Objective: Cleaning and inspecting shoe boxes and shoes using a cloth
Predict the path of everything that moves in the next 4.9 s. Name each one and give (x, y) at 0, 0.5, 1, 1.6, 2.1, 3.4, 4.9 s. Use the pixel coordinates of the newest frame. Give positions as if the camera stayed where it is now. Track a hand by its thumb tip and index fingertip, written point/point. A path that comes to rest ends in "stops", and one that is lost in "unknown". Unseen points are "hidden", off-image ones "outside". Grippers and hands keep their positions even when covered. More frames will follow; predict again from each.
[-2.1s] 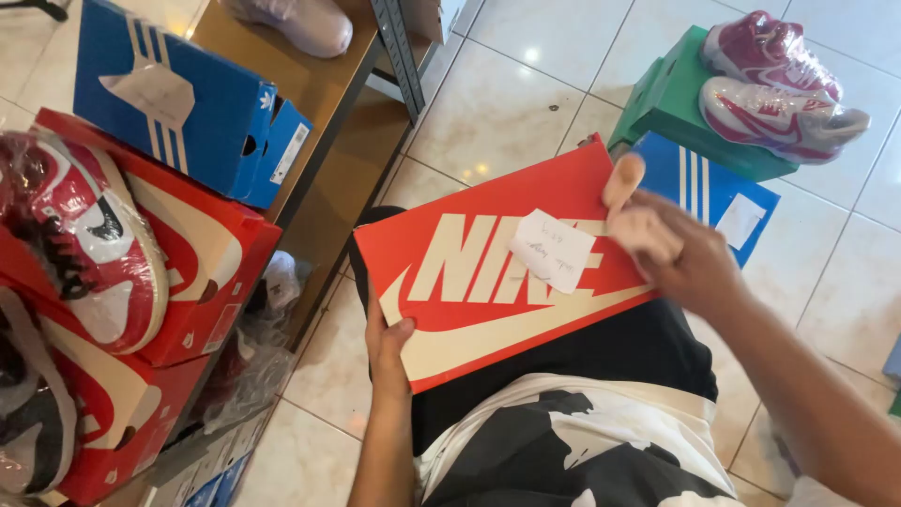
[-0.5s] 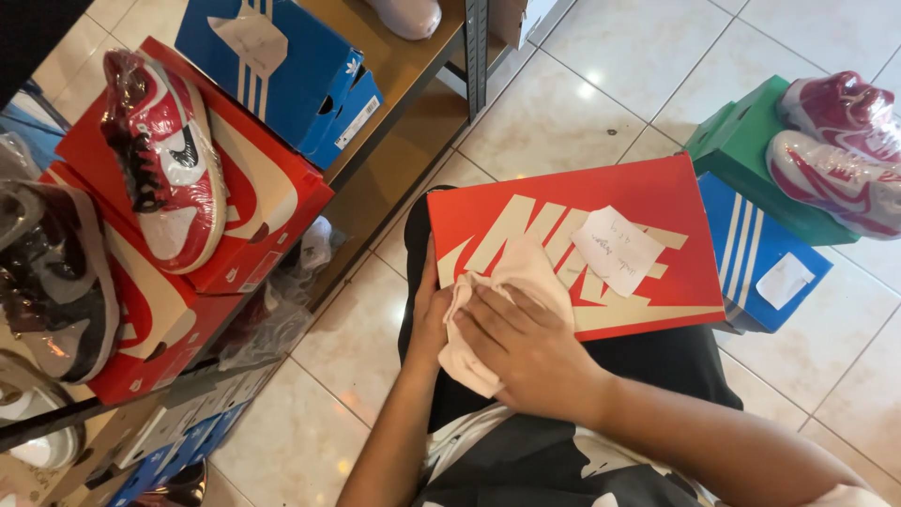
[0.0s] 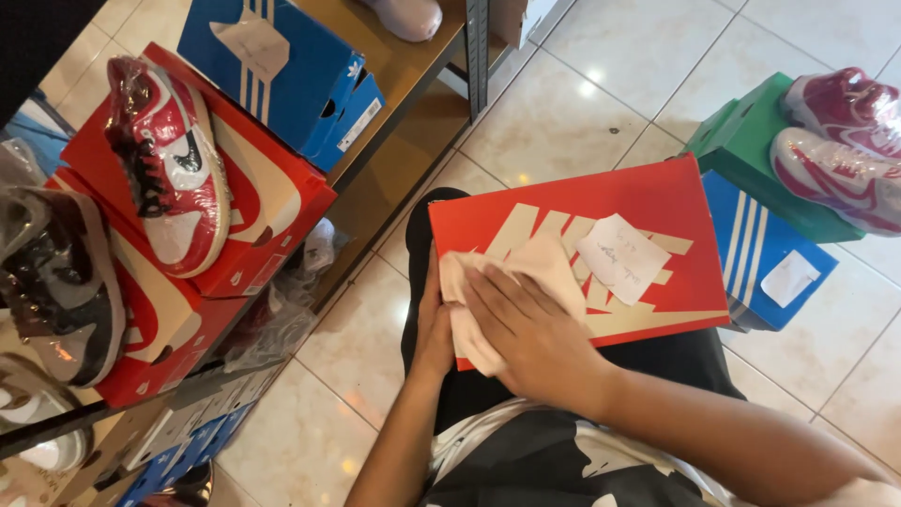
red Nike shoe box with paper note: (580, 262) (583, 261) (567, 271) (562, 265) (559, 266) (607, 311) (631, 334)
pale peach cloth: (507, 296) (501, 277) (634, 189) (674, 257) (677, 256) (692, 161) (478, 394)
left hand: (466, 300)/(439, 238) (461, 297)/(446, 250) (463, 304)/(439, 242) (464, 302)/(434, 243) (463, 304)/(433, 244) (473, 331)/(459, 261) (462, 357)/(460, 301)
right hand: (490, 346)/(461, 288) (494, 320)/(454, 266) (640, 226)/(633, 173) (660, 303)/(655, 254) (654, 295)/(633, 251) (691, 189)/(668, 200) (621, 206)/(601, 165)

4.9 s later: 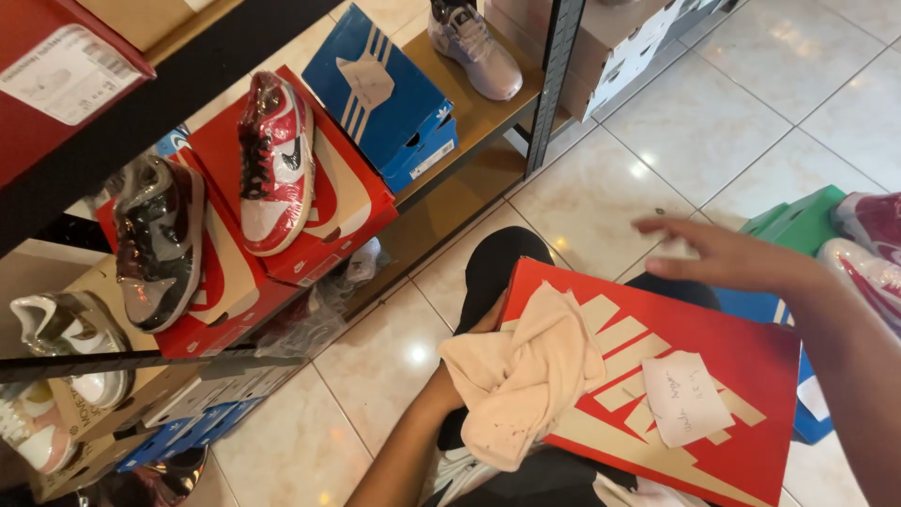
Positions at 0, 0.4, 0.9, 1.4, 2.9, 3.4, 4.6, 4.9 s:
red Nike shoe box with paper note: (648, 380) (649, 374) (694, 346) (713, 234) (559, 319) (598, 292) (591, 293) (601, 293)
pale peach cloth: (521, 373) (521, 373) (524, 299) (632, 291) hidden (653, 141) (756, 325) (629, 166)
left hand: (487, 370)/(494, 321) (456, 351)/(500, 312) (524, 322)/(512, 294) (622, 331)/(629, 287) (579, 324)/(595, 290) (669, 214)/(697, 167) (680, 375)/(735, 368) (636, 231)/(659, 186)
right hand: (654, 262)/(641, 227) (658, 309)/(637, 299) (763, 296)/(756, 319) (740, 300)/(713, 308) (622, 443)/(636, 345) (688, 382)/(710, 329) (695, 426)/(696, 360) (697, 420)/(700, 348)

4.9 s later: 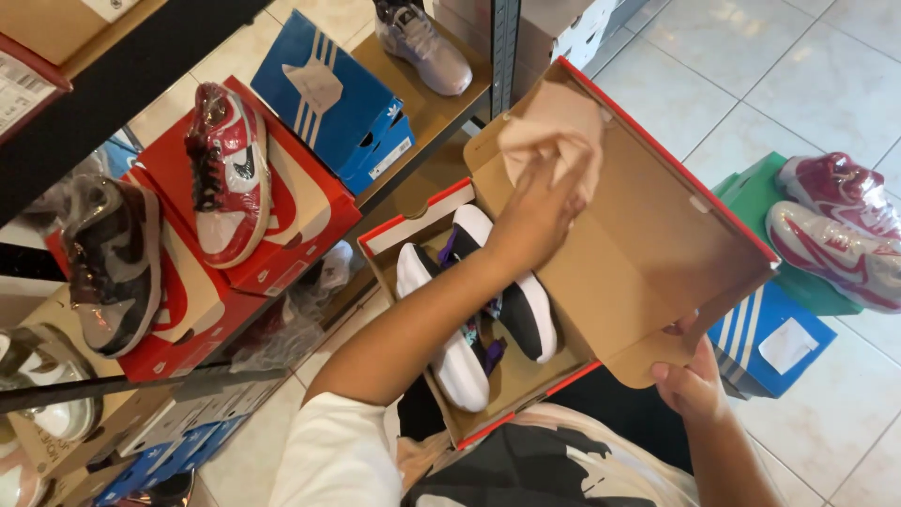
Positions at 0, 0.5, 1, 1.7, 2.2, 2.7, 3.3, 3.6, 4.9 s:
red Nike shoe box with paper note: (556, 268) (497, 275) (469, 311) (489, 306) (506, 267) (571, 133) (643, 323) (623, 292) (523, 153)
pale peach cloth: (553, 138) (313, 281) (362, 326) (377, 327) (388, 301) (439, 256) (438, 360) (443, 384) (462, 245)
left hand: (577, 202)/(590, 155) (264, 263)/(285, 276) (357, 279)/(335, 242) (375, 277)/(363, 247) (379, 247)/(362, 209) (413, 189)/(427, 170) (489, 334)/(483, 259) (468, 327)/(475, 302) (461, 168)/(457, 180)
right hand: (659, 376)/(655, 307) (609, 401)/(596, 305) (563, 418)/(513, 380) (600, 338)/(566, 315) (622, 291)/(591, 280) (684, 201)/(640, 189) (751, 246)/(661, 213) (762, 148)/(695, 132) (592, 165)/(595, 169)

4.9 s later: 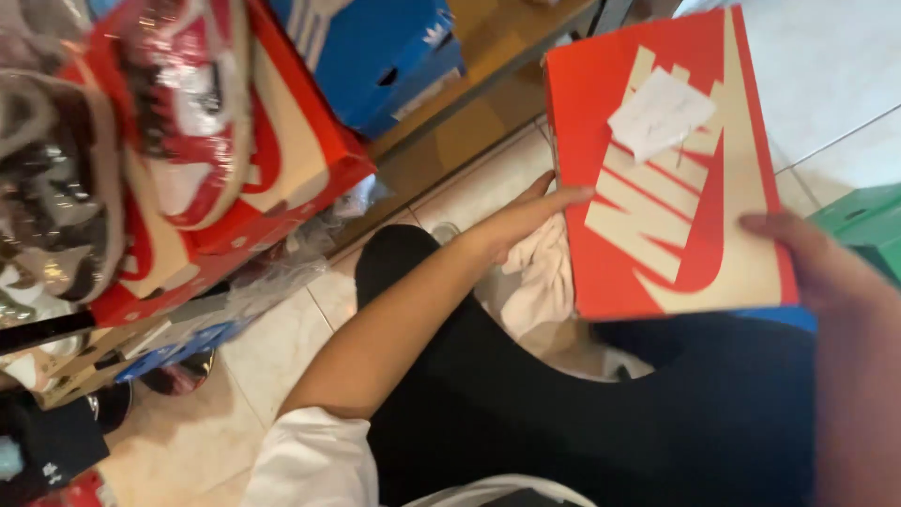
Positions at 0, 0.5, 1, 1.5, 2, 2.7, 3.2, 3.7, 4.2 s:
red Nike shoe box with paper note: (664, 169) (615, 104) (493, 80) (521, 67) (553, 85) (545, 100) (545, 100) (545, 100) hidden
pale peach cloth: (539, 279) (529, 137) (465, 121) (505, 125) (523, 108) (521, 138) (554, 186) (462, 79) (496, 104)
blue Adidas shoe box with paper note: (366, 54) (366, 54) (366, 54) (366, 54) (366, 54) (366, 54) (366, 54) outside outside
left hand: (582, 195)/(562, 177) (536, 68)/(533, 59) (441, 65)/(457, 58) (480, 68)/(493, 76) (503, 48)/(512, 71) (505, 86)/(503, 102) (525, 139)/(533, 132) (433, 101)/(403, 40) (463, 119)/(438, 64)

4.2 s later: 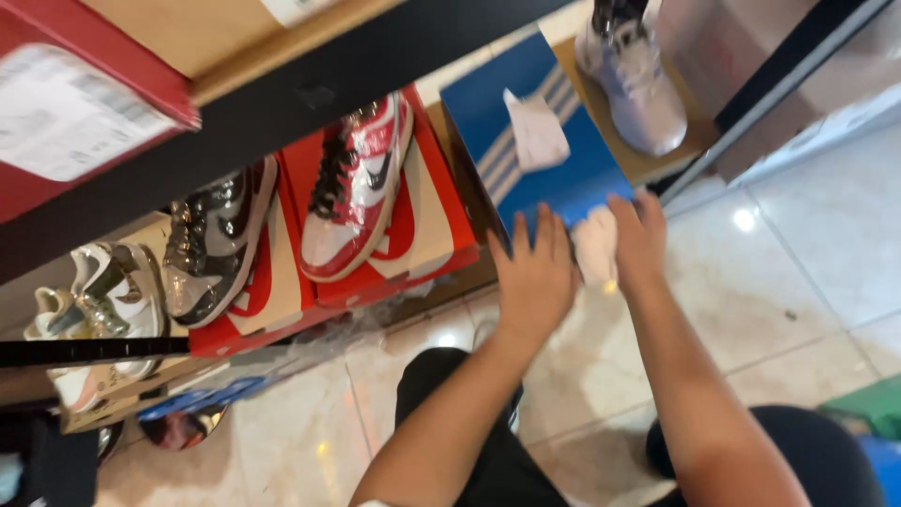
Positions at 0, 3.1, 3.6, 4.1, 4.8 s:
pale peach cloth: (597, 248) hidden (678, 341) (610, 343) (592, 348)
blue Adidas shoe box with paper note: (538, 148) (523, 290) (508, 279) (432, 282) (416, 266)
left hand: (572, 265)/(558, 219) (591, 331)/(587, 311) (542, 333)/(558, 313) (470, 341)/(480, 311) (459, 327)/(454, 294)

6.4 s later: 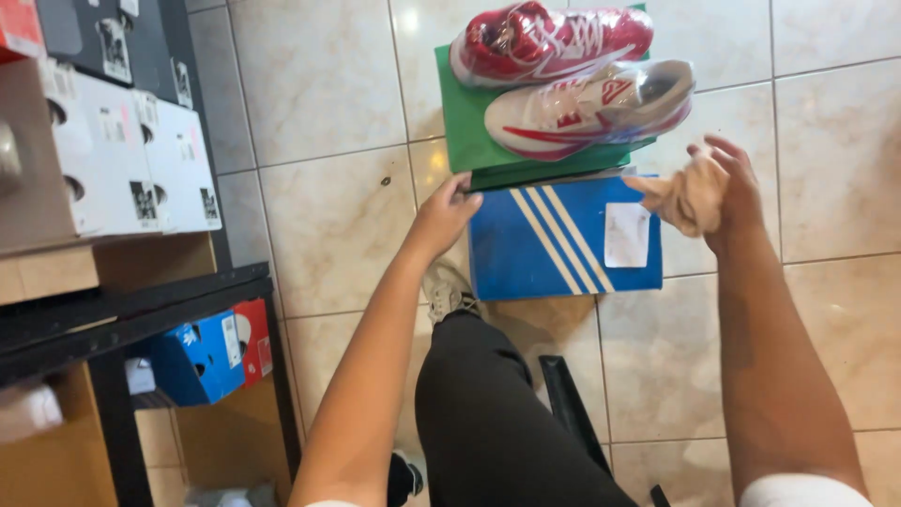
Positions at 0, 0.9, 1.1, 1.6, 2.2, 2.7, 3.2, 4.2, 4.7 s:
pale peach cloth: (690, 194) (470, 462) outside outside outside outside outside outside outside
white and red plastic-wrapped sneaker: (591, 113) (347, 428) outside outside outside outside outside outside outside
left hand: (475, 200)/(464, 177) (258, 484)/(305, 436) outside outside outside outside outside outside outside
right hand: (715, 156)/(696, 143) (466, 452)/(425, 316) outside outside outside outside outside outside outside

